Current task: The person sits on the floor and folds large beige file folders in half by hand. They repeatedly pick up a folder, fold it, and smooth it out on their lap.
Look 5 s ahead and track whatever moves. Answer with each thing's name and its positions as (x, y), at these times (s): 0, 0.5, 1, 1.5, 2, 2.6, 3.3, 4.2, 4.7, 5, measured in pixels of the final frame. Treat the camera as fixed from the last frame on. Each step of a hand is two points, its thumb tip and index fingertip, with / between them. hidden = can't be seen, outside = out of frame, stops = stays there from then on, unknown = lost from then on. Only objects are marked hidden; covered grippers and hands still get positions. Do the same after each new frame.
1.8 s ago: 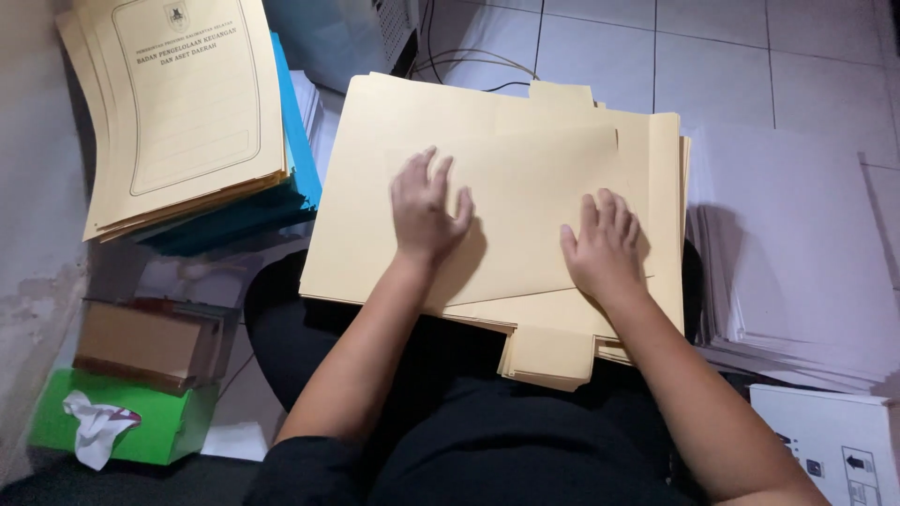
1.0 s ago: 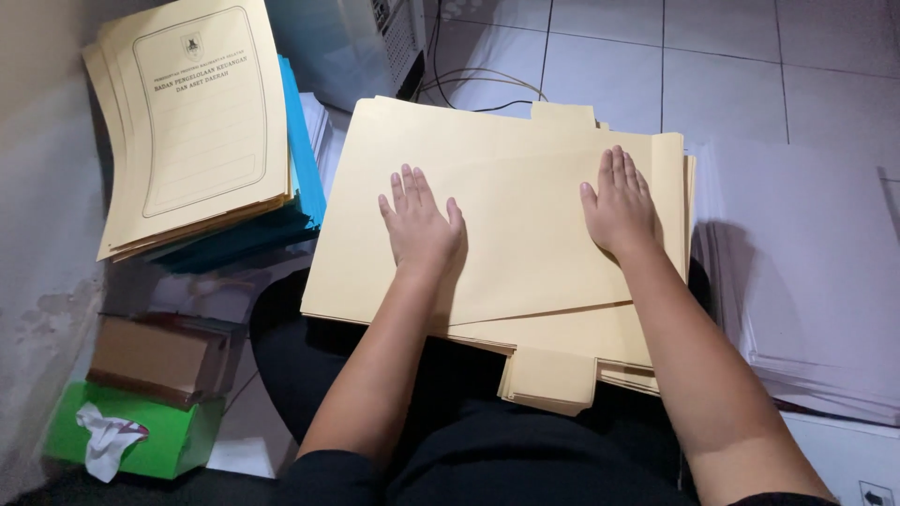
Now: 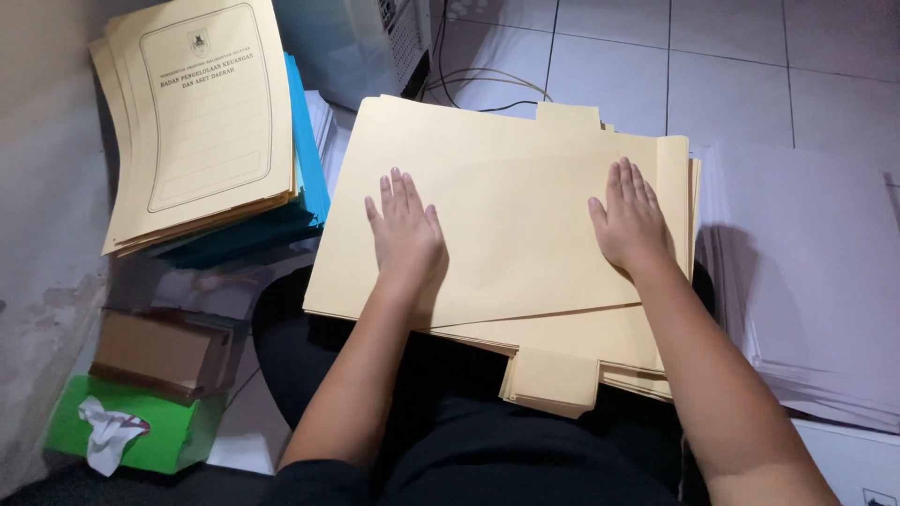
left hand: (430, 207)/(406, 180) (455, 235)/(432, 205) (461, 185)/(449, 157) (436, 244)/(409, 214) (478, 205)/(469, 174) (480, 200)/(463, 169) (448, 279)/(424, 243) (418, 207)/(396, 179) (448, 311)/(428, 269) (450, 318)/(422, 273)
right hand: (590, 199)/(612, 171) (574, 226)/(604, 194) (528, 179)/(546, 149) (589, 221)/(623, 193) (488, 205)/(490, 170) (530, 188)/(551, 158) (570, 259)/(605, 225) (574, 202)/(602, 174) (603, 288)/(638, 262) (622, 265)/(651, 265)

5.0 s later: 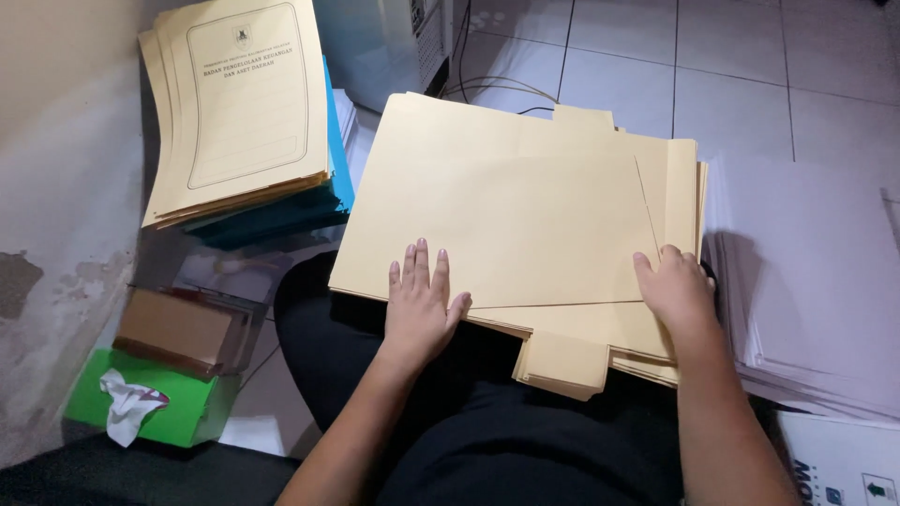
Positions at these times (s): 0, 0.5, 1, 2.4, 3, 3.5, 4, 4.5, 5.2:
beige file folder: (540, 232) (599, 237) (572, 209) (240, 116) stops
beige file folder: (492, 135) (492, 135) (492, 135) (492, 135) (504, 222) (499, 212) (506, 211) (510, 214) (515, 219)
left hand: (470, 295)/(443, 254) (459, 336)/(448, 282) (412, 292)/(429, 269) (201, 152)/(160, 133) (533, 336)/(548, 285) (535, 346)/(550, 281) (546, 315)/(550, 271) (532, 301)/(546, 284) (520, 285)/(538, 265)
right hand: (633, 256)/(660, 259) (746, 282)/(712, 260) (581, 245)/(611, 213) (349, 140)/(369, 108) (552, 395)/(564, 335) (566, 380)/(574, 329) (598, 311)/(599, 296) (553, 290)/(560, 253) (563, 287)/(580, 250)

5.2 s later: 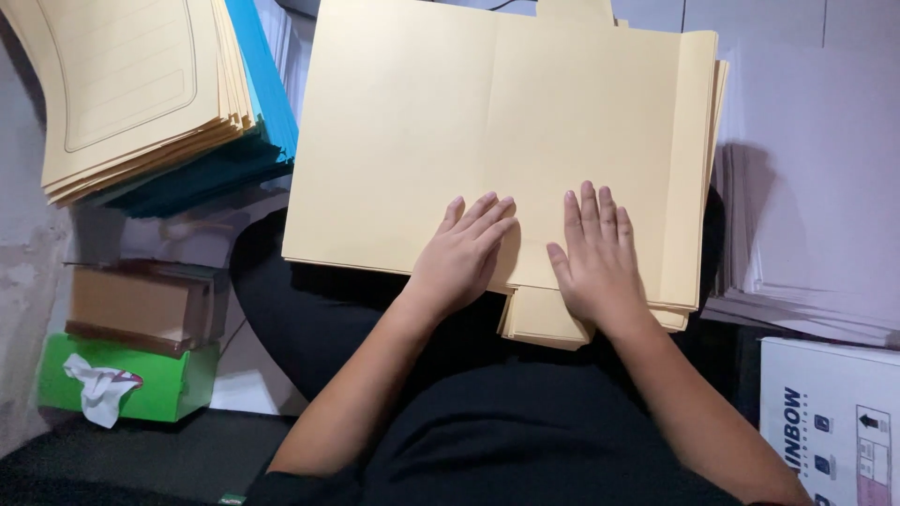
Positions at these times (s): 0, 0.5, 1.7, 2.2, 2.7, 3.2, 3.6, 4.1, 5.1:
beige file folder: (495, 148) (493, 152) (491, 155) (459, 115) (395, 154) (389, 150) stops
left hand: (498, 245)/(517, 221) (487, 234)/(490, 189) (540, 273)/(552, 259) (532, 247)/(544, 235) (455, 271)/(463, 235) (509, 282)/(530, 249) (512, 291)/(551, 256) stops
right hand: (547, 245)/(567, 197) (528, 242)/(543, 193) (565, 296)/(558, 255) (585, 271)/(548, 230) (584, 253)/(616, 201) (550, 269)/(552, 225) (550, 175)/(569, 132) (548, 161)/(567, 119) (548, 126)/(571, 89)

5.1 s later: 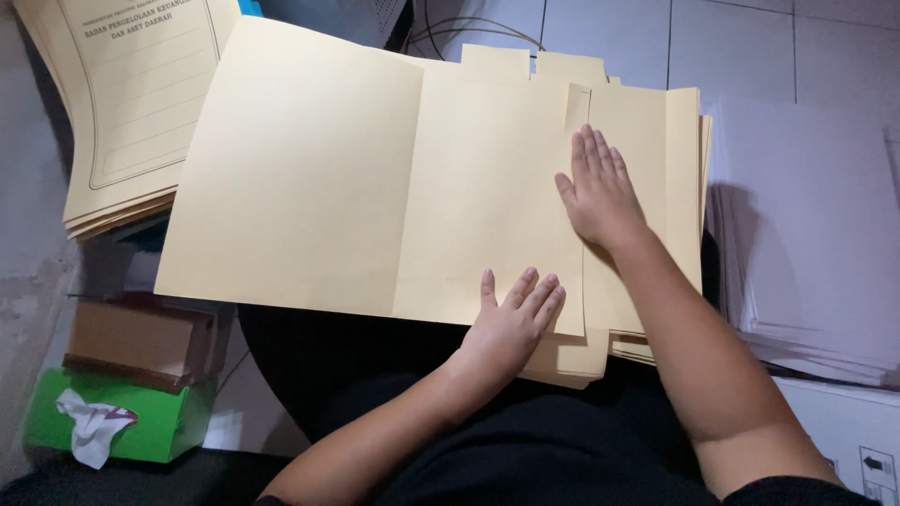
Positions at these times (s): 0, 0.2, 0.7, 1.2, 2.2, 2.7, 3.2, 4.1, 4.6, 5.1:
beige file folder: (408, 190) (407, 184) (467, 226) (555, 202) (514, 210) (527, 209) (525, 210) (529, 207) (530, 209) (519, 211)
left hand: (521, 332)/(559, 291) (531, 325)/(561, 287) (518, 355)/(581, 348) (393, 198)/(385, 155) (463, 180)/(439, 142) (462, 178)/(445, 140) (471, 191)/(430, 155) (478, 164)/(468, 130) (497, 262)/(464, 219) (429, 172)/(395, 142)
right hand: (557, 174)/(577, 141) (565, 128)/(582, 91) (716, 185)/(678, 164) (687, 211)/(706, 201) (557, 203)/(587, 168) (487, 165)/(499, 127) (605, 205)/(632, 169) (502, 165)/(506, 126) (598, 221)/(634, 185) (576, 187)/(620, 150)

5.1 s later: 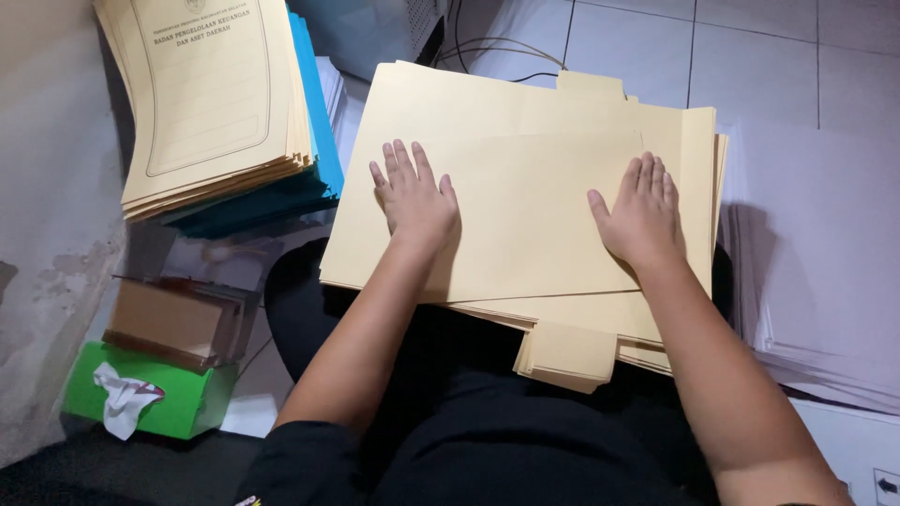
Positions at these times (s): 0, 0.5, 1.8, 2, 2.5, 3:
left hand: (448, 176)/(418, 148) (460, 157)/(448, 130) (467, 151)/(455, 123) (427, 152)/(408, 124) (510, 262)/(497, 222) (487, 173)/(477, 140)
right hand: (587, 196)/(631, 164) (546, 159)/(565, 128) (518, 161)/(530, 127) (583, 159)/(606, 130) (534, 275)/(558, 229) (498, 190)/(509, 151)

